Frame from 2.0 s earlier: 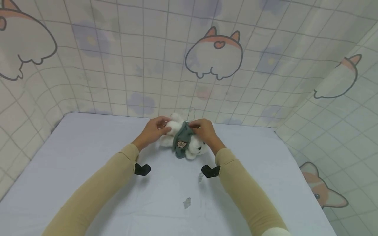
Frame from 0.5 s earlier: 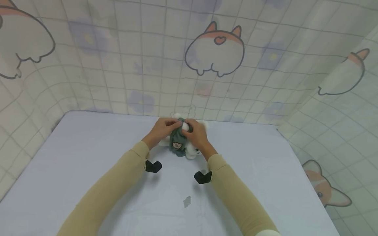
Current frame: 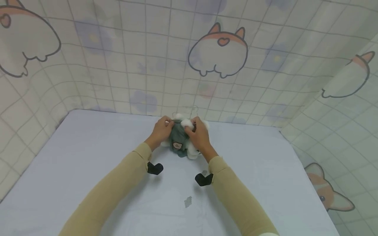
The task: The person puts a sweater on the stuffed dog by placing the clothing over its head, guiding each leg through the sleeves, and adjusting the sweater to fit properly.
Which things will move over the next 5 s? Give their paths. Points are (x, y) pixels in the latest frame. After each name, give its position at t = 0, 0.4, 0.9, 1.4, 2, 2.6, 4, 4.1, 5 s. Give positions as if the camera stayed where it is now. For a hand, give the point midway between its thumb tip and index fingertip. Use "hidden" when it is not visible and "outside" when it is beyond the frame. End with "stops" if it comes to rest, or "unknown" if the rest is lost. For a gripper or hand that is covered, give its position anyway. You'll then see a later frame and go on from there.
white stuffed dog: (184, 138) (184, 137) (184, 137) (185, 136) (184, 135) (191, 128) (181, 133) (180, 132) (178, 132)
small green sweater: (178, 140) (178, 139) (178, 140) (180, 139) (182, 139) (189, 125) (186, 129) (185, 129) (181, 132)
left hand: (174, 124) (170, 126) (168, 126) (167, 131) (167, 132) (172, 127) (175, 122) (175, 120) (176, 118)
right hand: (188, 126) (192, 125) (191, 122) (184, 126) (186, 129) (194, 120) (197, 127) (198, 126) (193, 128)

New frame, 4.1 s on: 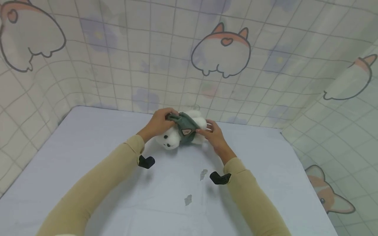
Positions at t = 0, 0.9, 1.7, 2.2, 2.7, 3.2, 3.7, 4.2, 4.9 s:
small green sweater: (186, 128) (183, 131) (183, 131) (184, 132) (185, 132) (186, 133) (186, 134) stops
left hand: (177, 119) (178, 117) (176, 122) (181, 124) (183, 124) (185, 128) (185, 127) (185, 126) (185, 120)
right hand: (199, 125) (194, 127) (195, 127) (197, 131) (196, 132) (194, 131) (190, 129) (187, 126) (190, 127)

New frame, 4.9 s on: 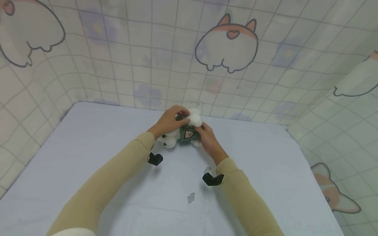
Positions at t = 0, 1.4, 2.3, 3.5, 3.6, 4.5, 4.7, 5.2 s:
small green sweater: (188, 133) (185, 129) (183, 131) (186, 125) (185, 125) (186, 124) stops
left hand: (189, 117) (180, 121) (169, 114) (178, 125) (179, 126) (180, 127) stops
right hand: (194, 124) (189, 119) (186, 120) (192, 120) (192, 121) (193, 126) (198, 126) (198, 126)

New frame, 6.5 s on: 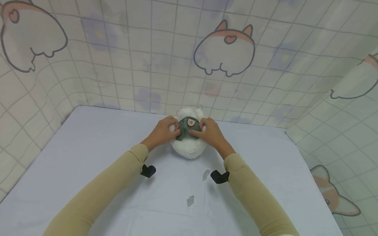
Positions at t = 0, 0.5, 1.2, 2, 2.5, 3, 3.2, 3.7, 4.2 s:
white stuffed dog: (189, 133) (188, 133) (189, 133) (185, 133) (181, 133) (181, 128) (185, 124) (189, 119) (186, 123)
small green sweater: (188, 127) (188, 128) (187, 130) (180, 132) (178, 129) (179, 124) (183, 122) (186, 124) (185, 129)
left hand: (178, 130) (181, 129) (180, 135) (180, 123) (176, 126) (171, 122) (173, 121) (178, 124) (173, 124)
right hand: (195, 130) (195, 132) (193, 129) (196, 127) (186, 129) (184, 131) (188, 129) (189, 128) (190, 133)

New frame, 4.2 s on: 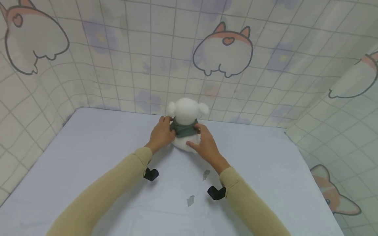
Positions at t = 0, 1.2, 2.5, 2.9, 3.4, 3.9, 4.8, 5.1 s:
white stuffed dog: (186, 123) (189, 124) (190, 123) (190, 121) (190, 121) (191, 121) (202, 117) (204, 117)
small green sweater: (184, 129) (188, 129) (188, 129) (188, 127) (189, 128) (189, 127) (200, 123) (202, 124)
left hand: (173, 125) (176, 141) (181, 141) (181, 138) (183, 128) (181, 127) (189, 127) (183, 121)
right hand: (190, 133) (195, 141) (192, 142) (192, 140) (194, 130) (192, 128) (205, 123) (208, 123)

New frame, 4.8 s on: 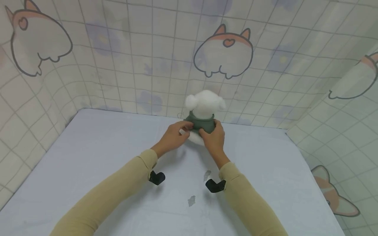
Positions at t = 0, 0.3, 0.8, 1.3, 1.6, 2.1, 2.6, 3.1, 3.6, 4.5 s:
white stuffed dog: (203, 118) (205, 118) (201, 120) (199, 120) (196, 118) (192, 116) (200, 118) (201, 119) (197, 119) (193, 122)
small green sweater: (201, 124) (203, 124) (200, 126) (196, 126) (193, 124) (186, 121) (195, 121) (198, 124) (196, 128) (191, 132)
left hand: (190, 128) (184, 122) (185, 118) (188, 123) (187, 124) (181, 120) (190, 124) (186, 117) (188, 122) (185, 121)
right hand: (206, 124) (209, 124) (205, 125) (203, 126) (201, 124) (199, 125) (195, 123) (198, 126) (200, 126) (198, 129)

